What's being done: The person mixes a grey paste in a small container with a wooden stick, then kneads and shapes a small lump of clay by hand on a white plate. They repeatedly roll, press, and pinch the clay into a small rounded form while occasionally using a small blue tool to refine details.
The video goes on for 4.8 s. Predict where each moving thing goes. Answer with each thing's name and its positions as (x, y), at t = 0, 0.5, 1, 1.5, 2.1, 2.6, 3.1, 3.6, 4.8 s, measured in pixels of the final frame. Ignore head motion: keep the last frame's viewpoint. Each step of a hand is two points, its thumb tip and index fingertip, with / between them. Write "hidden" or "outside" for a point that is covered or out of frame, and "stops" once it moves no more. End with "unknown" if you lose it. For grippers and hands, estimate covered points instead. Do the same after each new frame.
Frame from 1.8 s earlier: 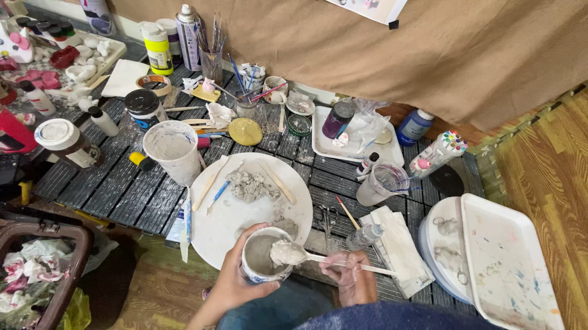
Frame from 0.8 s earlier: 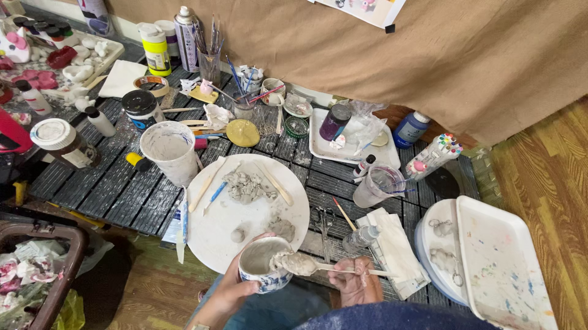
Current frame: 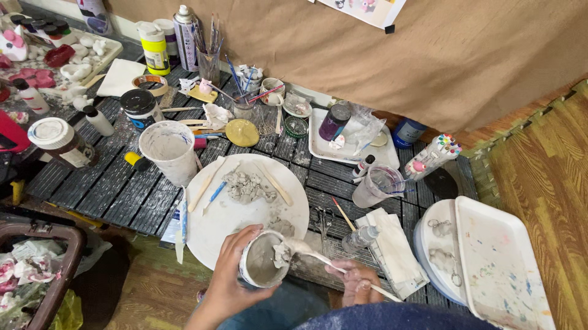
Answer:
small cup of grey paste: (264, 260) (261, 256) (268, 265) (263, 263) (325, 271) (326, 260) stops
long white plastic spoon: (336, 268) (311, 270) (341, 269) (295, 212) (354, 233) (356, 236) (349, 236) stops
small clear spray bottle: (360, 238) (360, 238) (360, 238) (360, 238) (387, 274) (342, 276) (343, 272) stops
left hand: (276, 284)/(257, 229) (272, 281)/(252, 226) (276, 289)/(264, 233) (278, 291)/(257, 233) (336, 294)/(317, 246) (335, 283)/(317, 236) (331, 285)/(307, 238) stops
right hand: (364, 279)/(350, 273) (353, 291)/(345, 287) (361, 280)/(344, 274) (369, 242)/(378, 230) (372, 276)/(401, 254) (340, 292)/(339, 260) (345, 288)/(339, 257) stops

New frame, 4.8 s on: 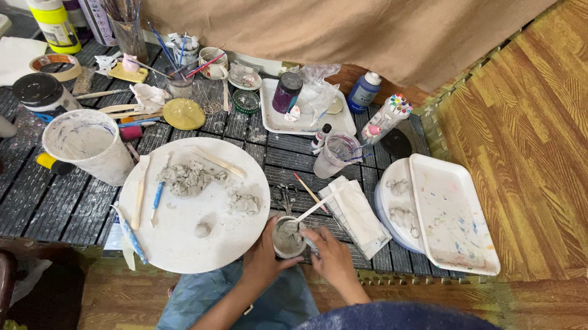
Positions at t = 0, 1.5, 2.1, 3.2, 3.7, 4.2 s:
long white plastic spoon: (313, 208) (322, 244) (323, 268) (321, 271) (322, 264) (326, 256)
small clear spray bottle: (311, 243) (338, 225) stops
left hand: (300, 261)/(272, 218) (294, 267)/(276, 222) stops
right hand: (313, 255)/(305, 231) (322, 242)/(316, 243) (328, 269)/(319, 264) (321, 268)/(314, 268) (324, 263)/(315, 262) (327, 258)/(323, 253)

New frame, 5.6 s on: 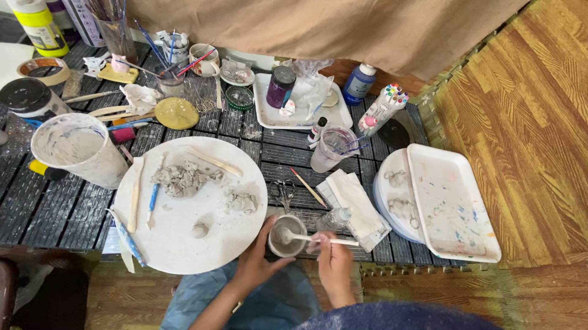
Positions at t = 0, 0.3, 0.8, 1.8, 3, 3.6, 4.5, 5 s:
small cup of grey paste: (288, 237) (287, 236) (287, 235) (287, 235) (287, 235) (287, 227) (284, 210) (284, 210)
long white plastic spoon: (319, 239) (322, 241) (340, 239) (338, 236) (322, 243) (321, 233) (318, 219) (318, 219)
small lump of grey clay: (241, 202) (241, 202) (241, 202) (285, 219) (236, 207) (218, 216) (272, 241) (279, 237)
left hand: (292, 261)/(272, 217) (293, 261)/(270, 217) (263, 248)/(262, 232) (290, 227)/(287, 206) (235, 211)/(241, 195) (205, 217)/(219, 201) (260, 241)/(270, 223) (264, 249)/(268, 223)
right hand: (326, 238)/(317, 239) (331, 239)/(320, 239) (360, 238)/(344, 239) (365, 240)/(350, 238) (325, 239)/(320, 236) (272, 242)/(307, 216) (284, 245)/(284, 233) (277, 245)/(281, 232)

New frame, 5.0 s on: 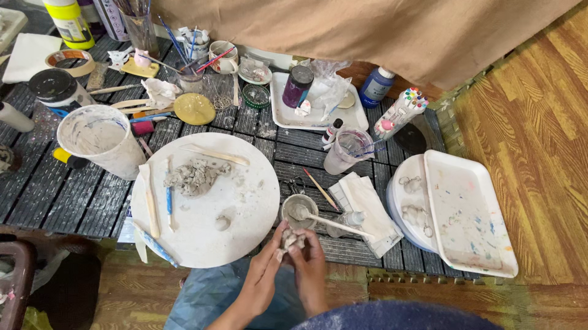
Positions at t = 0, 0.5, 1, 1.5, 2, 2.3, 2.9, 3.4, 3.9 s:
small lump of grey clay: (292, 240) (288, 242) (281, 246) (282, 255) (287, 249) (293, 243) stops
left hand: (277, 252)/(282, 226) (275, 249)/(279, 224) (272, 246)/(280, 229) (273, 249)/(279, 236) (274, 249)/(277, 231) (285, 259)/(283, 231) (264, 248)/(267, 237) (285, 260)/(281, 252) (287, 268)/(287, 254)
right hand: (290, 248)/(294, 235) (286, 246)/(291, 235) (289, 256)/(289, 239) (281, 266)/(285, 229) (293, 253)/(289, 232) (299, 246)/(295, 231) (298, 243)/(295, 224) (290, 250)/(298, 232) (294, 252)/(299, 230)

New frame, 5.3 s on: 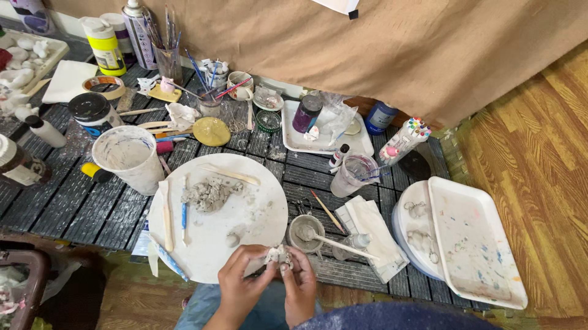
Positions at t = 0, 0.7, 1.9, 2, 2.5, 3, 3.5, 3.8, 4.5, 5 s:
small lump of grey clay: (279, 257) (289, 256) (309, 250) (310, 245) (322, 250) (322, 249) (309, 249) (301, 248) (297, 258) (265, 251)
left hand: (270, 260)/(262, 251) (277, 265)/(272, 241) (294, 274)/(291, 255) (291, 275)/(292, 256) (264, 205)/(265, 205) (264, 193)/(265, 194) (204, 185)/(203, 180) (202, 204)/(199, 188) (210, 199)/(217, 181) (259, 263)/(259, 239)
right hand: (286, 264)/(288, 247) (295, 261)/(304, 241) (298, 261)/(317, 233) (301, 259)/(320, 231) (323, 256)/(330, 235) (323, 254)/(328, 236) (312, 253)/(315, 235) (308, 248)/(305, 231) (310, 249)/(293, 251) (270, 260)/(269, 242)

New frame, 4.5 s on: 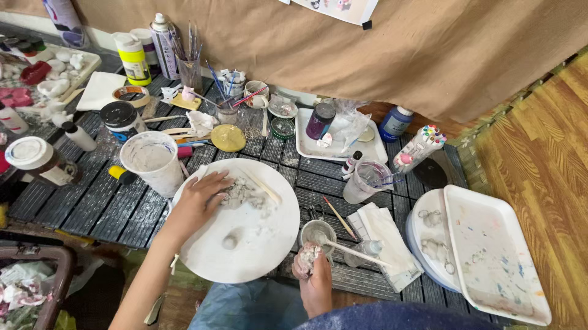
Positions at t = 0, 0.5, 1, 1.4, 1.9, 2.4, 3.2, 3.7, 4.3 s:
small lump of grey clay: (308, 258) (276, 249) (272, 252) (264, 255) (262, 250) (264, 254) (268, 253) (261, 247) (265, 250)
left hand: (224, 198)/(231, 180) (270, 260)/(270, 237) (264, 257)/(265, 243) (256, 257)/(261, 239) (253, 259)/(250, 230) (253, 265)/(256, 241) (258, 261)/(258, 243) (256, 254)/(255, 232) (257, 261)/(259, 237)
right hand: (320, 249)/(304, 250) (282, 259)/(281, 241) (277, 255)/(274, 243) (273, 257)/(261, 240) (269, 267)/(266, 241) (270, 260)/(270, 242) (275, 254)/(271, 247) (274, 253)/(271, 235) (271, 254)/(273, 240)

